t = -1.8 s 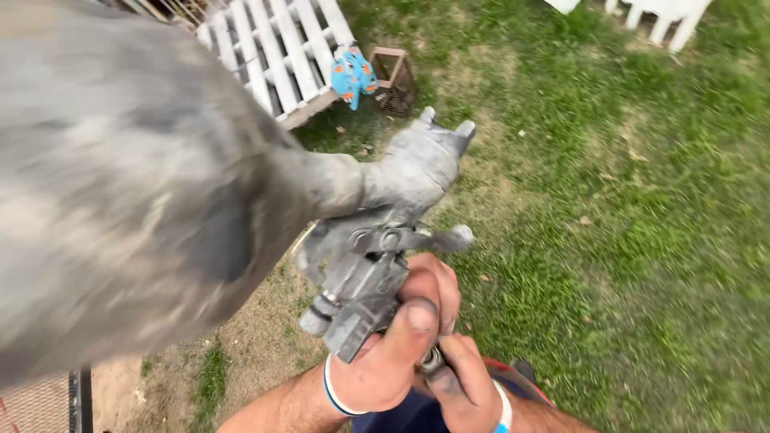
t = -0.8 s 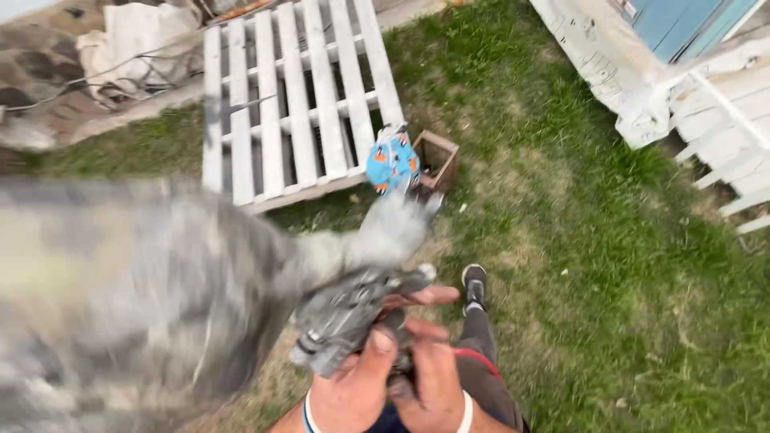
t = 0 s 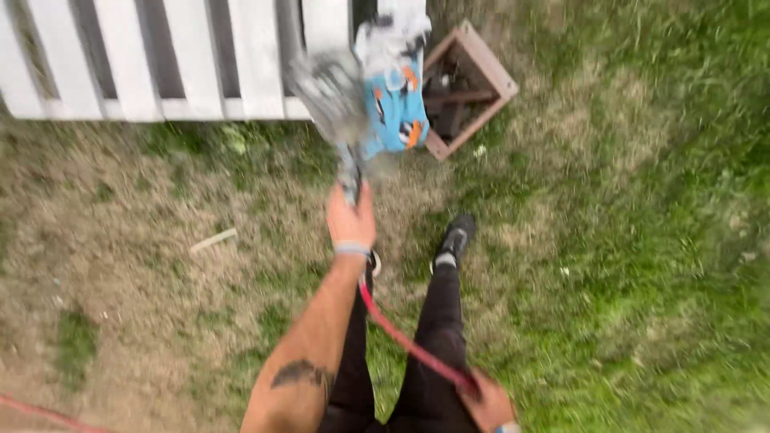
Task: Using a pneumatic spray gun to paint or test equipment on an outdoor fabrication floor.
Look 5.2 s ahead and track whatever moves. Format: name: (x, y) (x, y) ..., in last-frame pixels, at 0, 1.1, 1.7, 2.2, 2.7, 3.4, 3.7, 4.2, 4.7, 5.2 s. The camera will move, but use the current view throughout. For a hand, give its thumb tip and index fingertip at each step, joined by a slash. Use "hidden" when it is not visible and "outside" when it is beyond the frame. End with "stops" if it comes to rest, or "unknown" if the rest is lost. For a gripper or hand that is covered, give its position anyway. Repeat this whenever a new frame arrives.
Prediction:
gray pneumatic spray gun with cup: (343, 130) (343, 115) (338, 97) (329, 188) (314, 183) (289, 230) (347, 85) (361, 83) (351, 82) (352, 102)
red air hose: (415, 351) (431, 329) (436, 317) (406, 333) (349, 313) (377, 298) (383, 317) (391, 347) (399, 374) hidden
blue cartoon-print shorts: (393, 90) (393, 90) (393, 90) (393, 90) (390, 118) (315, 76) (329, 113) (359, 101) (343, 105) (353, 87)
left hand: (364, 183)/(355, 181) (361, 158)/(353, 156) (373, 134)/(359, 133) (366, 216)/(367, 216) (339, 205)/(346, 204) (339, 227)/(351, 240) (393, 131)/(391, 139) (393, 122)/(383, 136) (386, 129)/(377, 137) (383, 140)/(378, 149)
right hand: (461, 388)/(470, 364) (486, 382)/(487, 375) (484, 387)/(481, 377) (458, 162)/(458, 154) (429, 102)/(438, 76) (375, 70)/(375, 31) (407, 79)/(399, 54) (410, 84)/(401, 61) (375, 107)/(363, 90) (403, 127)/(370, 109)

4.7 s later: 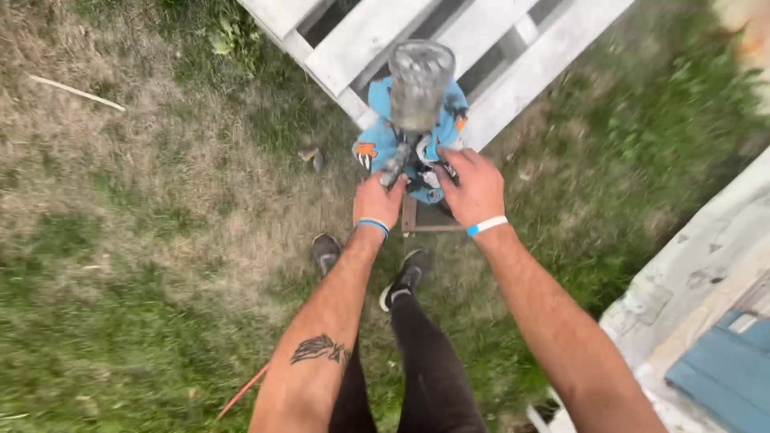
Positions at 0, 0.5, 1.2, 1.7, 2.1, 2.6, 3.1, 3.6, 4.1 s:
gray pneumatic spray gun with cup: (411, 120) (395, 132) (402, 145) (403, 119) (392, 115) (361, 87) (303, 40) (314, 33) (318, 41)
red air hose: (244, 390) hidden hidden hidden hidden hidden (258, 339) (236, 332) (241, 345)
blue cartoon-print shorts: (415, 142) (423, 133) (440, 128) (443, 136) (440, 134) (429, 139) (428, 138) (419, 140) (421, 149)
left hand: (405, 177)/(388, 172) (393, 180)/(378, 180) (414, 190)/(397, 191) (411, 172)/(391, 176) (401, 169)/(381, 178) (367, 141)/(350, 145) (307, 104)/(294, 102) (310, 96)/(292, 104) (312, 105)/(295, 110)
right hand: (435, 166)/(438, 147) (427, 191)/(419, 158) (452, 180)/(453, 150) (480, 170)/(483, 152) (479, 179)/(483, 165) (482, 183)/(486, 170) (466, 190)/(469, 185) (453, 190)/(452, 186) (453, 203)/(451, 197)

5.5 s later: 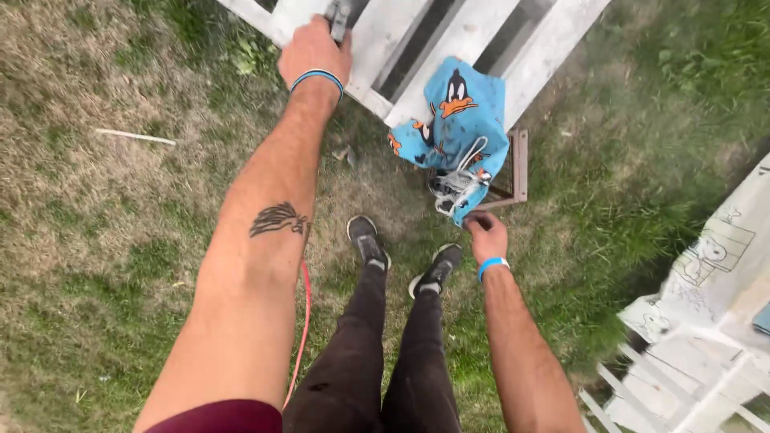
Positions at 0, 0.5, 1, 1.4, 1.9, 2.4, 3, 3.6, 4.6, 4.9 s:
gray pneumatic spray gun with cup: (344, 12) (327, 13) (262, 17) (338, 11) (483, 104) (508, 90) (489, 74) (411, 84) (484, 94) (487, 109)
red air hose: (306, 325) (293, 321) (304, 319) (304, 333) (310, 357) (317, 383) (336, 386) (316, 427) (331, 406) (324, 420)
blue cartoon-print shorts: (455, 138) (459, 136) (459, 137) (476, 179) (507, 154) (516, 152) (520, 148) (524, 130) stops
left hand: (350, 31)/(326, 35) (335, 42)/(328, 60) (275, 47)/(255, 54) (331, 81)/(312, 84) (447, 171)/(424, 168) (489, 162)/(470, 156) (463, 147)/(439, 136) (414, 141)/(390, 147) (482, 149)/(458, 152) (483, 167)/(458, 166)
right hand: (469, 222)/(472, 214) (465, 221)/(493, 197) (492, 194)/(495, 191) (551, 213)/(539, 187) (556, 137)/(563, 109) (569, 146)/(568, 121) (557, 157)/(568, 133) (565, 112)/(578, 91) (524, 242)/(533, 225) (522, 274)/(521, 262)

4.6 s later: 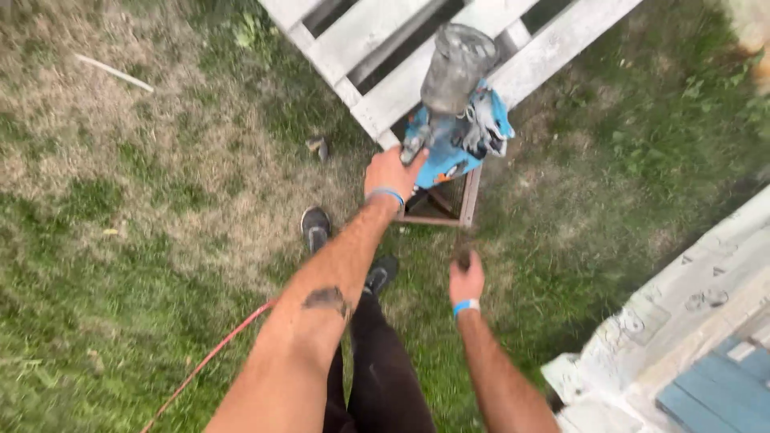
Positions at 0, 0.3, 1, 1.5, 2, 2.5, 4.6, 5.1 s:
gray pneumatic spray gun with cup: (443, 99) (441, 112) (468, 103) (469, 111) (453, 124) (412, 146) (577, 84) (548, 95)
red air hose: (207, 358) (192, 369) (161, 420) (160, 430) (253, 284) (179, 397) (359, 289) (351, 288)
left hand: (429, 148)/(409, 148) (424, 164)/(404, 161) (432, 157)/(406, 153) (421, 152)/(401, 142) (411, 166)/(389, 157) (391, 196)/(372, 197) unknown
right hand: (455, 259)/(467, 245) (447, 291)/(450, 280) (425, 308)/(424, 299) (439, 326)/(436, 320) (422, 329)/(419, 322) (429, 327)/(424, 320) (527, 153)/(533, 152) (509, 161)/(521, 163)

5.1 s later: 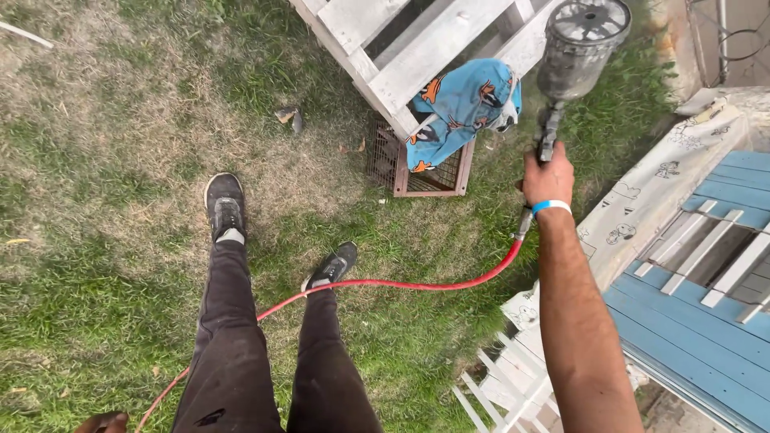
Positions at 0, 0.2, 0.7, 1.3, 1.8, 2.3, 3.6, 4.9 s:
gray pneumatic spray gun with cup: (563, 87) (536, 97) (532, 79) (548, 82) (532, 76) (533, 79) (537, 78) (548, 134)
red air hose: (379, 284) (376, 309) (374, 299) (374, 288) (369, 291) (368, 289) (362, 280) (345, 270)
right hand: (526, 148)/(534, 149) (508, 161)/(499, 154) (499, 149)/(501, 149) (511, 140)/(513, 145) (505, 134)/(504, 139) (504, 134)/(504, 136) (505, 130)/(507, 133) (498, 172)/(495, 178)

